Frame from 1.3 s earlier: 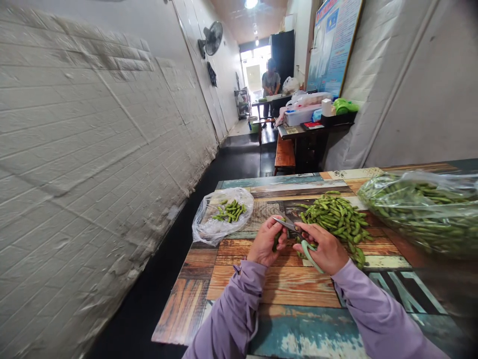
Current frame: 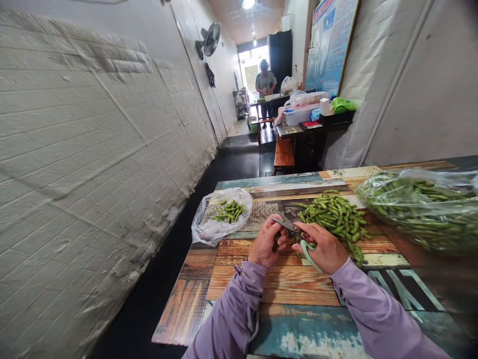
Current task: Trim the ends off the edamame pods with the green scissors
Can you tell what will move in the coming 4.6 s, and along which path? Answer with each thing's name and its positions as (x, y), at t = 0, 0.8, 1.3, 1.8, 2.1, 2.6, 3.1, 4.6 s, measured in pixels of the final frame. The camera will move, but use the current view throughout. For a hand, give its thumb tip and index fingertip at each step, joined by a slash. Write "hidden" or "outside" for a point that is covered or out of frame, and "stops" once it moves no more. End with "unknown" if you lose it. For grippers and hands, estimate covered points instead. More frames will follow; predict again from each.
green-handled scissors: (297, 234) (298, 235) (299, 235) (316, 225) (314, 227) (310, 229) (301, 234) (301, 234)
handful of edamame pods: (276, 239) (278, 239) (278, 239) (283, 232) (278, 230) (271, 226) (274, 227) (268, 226)
left hand: (284, 223)/(280, 223) (285, 222)/(280, 223) (285, 222)/(280, 226) (292, 232)/(291, 235) (302, 246)/(298, 245) (285, 224)/(281, 225) (287, 226)/(287, 226) (278, 219)/(273, 219)
right hand: (296, 246)/(294, 225) (296, 246)/(295, 227) (298, 245)/(296, 230) (307, 229)/(310, 215) (306, 230)/(307, 216) (302, 236)/(304, 219) (297, 247)/(295, 227) (298, 245)/(295, 226)

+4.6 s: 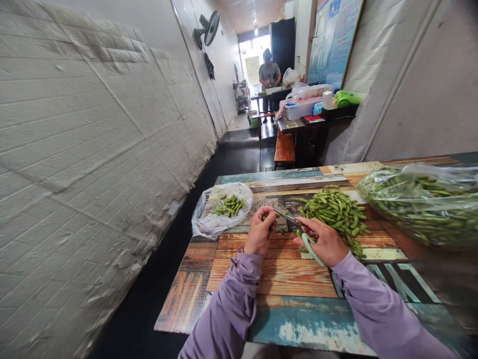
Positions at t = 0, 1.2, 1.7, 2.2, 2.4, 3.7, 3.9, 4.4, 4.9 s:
green-handled scissors: (300, 228) (306, 227) (309, 225) (312, 222) (311, 222) (301, 229) stops
handful of edamame pods: (267, 220) (268, 227) (270, 224) (272, 222) (273, 221) (279, 225) (280, 227) (275, 223) (276, 223)
left hand: (278, 213)/(273, 213) (274, 213)/(269, 212) (302, 239)/(304, 241) (296, 232)/(295, 233) (288, 219)/(283, 221) (285, 217)/(283, 218) (285, 218)/(286, 216) (289, 222)/(291, 223) (289, 222)/(286, 223)

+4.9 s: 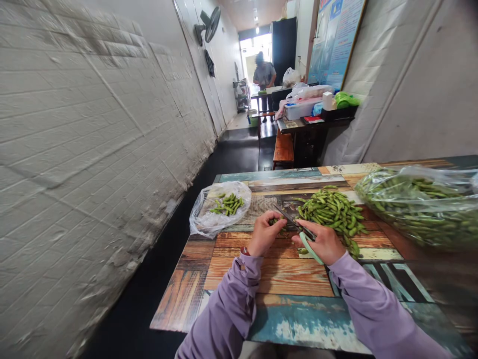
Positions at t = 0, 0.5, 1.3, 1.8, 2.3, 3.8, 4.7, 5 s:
green-handled scissors: (300, 229) (297, 230) (296, 231) (301, 229) (302, 224) (330, 215) (305, 225) (298, 228)
handful of edamame pods: (274, 222) (270, 225) (274, 227) (272, 226) (223, 192) hidden hidden hidden
left hand: (287, 221)/(284, 223) (273, 209)/(270, 214) (277, 211)/(274, 217) (275, 213)/(273, 217) (231, 190)/(229, 190) (284, 235)/(285, 236) (283, 221)/(275, 221) (271, 215)/(265, 216)
right hand: (296, 238)/(293, 222) (294, 240)/(293, 220) (293, 240)/(292, 223) (296, 234)/(295, 219) (299, 232)/(298, 217) (317, 217)/(317, 204) unknown

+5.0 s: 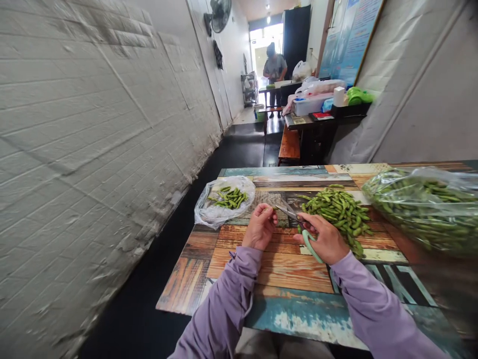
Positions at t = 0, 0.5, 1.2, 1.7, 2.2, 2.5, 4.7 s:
green-handled scissors: (301, 224) (300, 226) (306, 222) (304, 222) (299, 227) (300, 228) (314, 221)
edamame pod: (273, 214) (284, 218) (276, 214) (277, 213) (279, 217) (278, 217) hidden
left hand: (275, 210)/(269, 210) (288, 217)/(289, 218) (283, 214)/(278, 214) (280, 216)/(280, 211) (284, 216)/(282, 213) (285, 217)/(283, 215) (288, 213)/(283, 212)
right hand: (297, 235)/(298, 215) (296, 235)/(296, 217) (300, 230)/(300, 214) (299, 230)/(300, 214) (296, 238)/(294, 219) (296, 239)/(294, 220) (305, 225)/(305, 209)

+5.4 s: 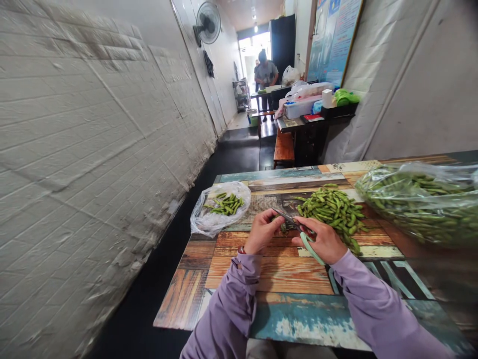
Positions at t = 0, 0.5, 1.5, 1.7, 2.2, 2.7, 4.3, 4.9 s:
green-handled scissors: (299, 228) (302, 225) (299, 227) (299, 227) (319, 214) hidden (320, 214) (321, 213)
left hand: (286, 219)/(284, 220) (282, 216)/(279, 215) (282, 216)/(278, 215) (281, 216)/(277, 214) (263, 208)/(260, 209) (264, 213)/(265, 216) (305, 235)/(290, 208) outside/(333, 295)
right hand: (295, 239)/(292, 220) (298, 232)/(296, 216) (295, 235)/(294, 218) (294, 236)/(293, 219) (309, 220)/(309, 206) unknown

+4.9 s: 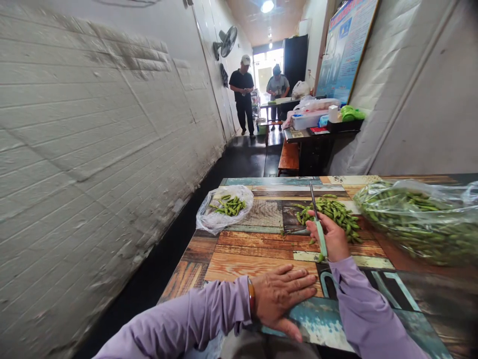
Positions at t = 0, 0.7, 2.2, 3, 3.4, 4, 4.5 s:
green-handled scissors: (317, 219) (319, 222) (308, 227) (300, 231) (298, 231) (293, 233) (292, 233)
left hand: (308, 353)/(321, 294) (333, 311)/(336, 272) (279, 221)/(277, 216) (277, 219)/(277, 221) (277, 220)/(280, 217) (277, 220)/(277, 219) (280, 224)/(279, 226)
right hand: (307, 223)/(308, 213) (308, 223)/(311, 212) (300, 228)/(303, 215) (294, 233)/(295, 220) (293, 237)/(294, 221) (292, 243)/(290, 223) (290, 243)/(288, 225)

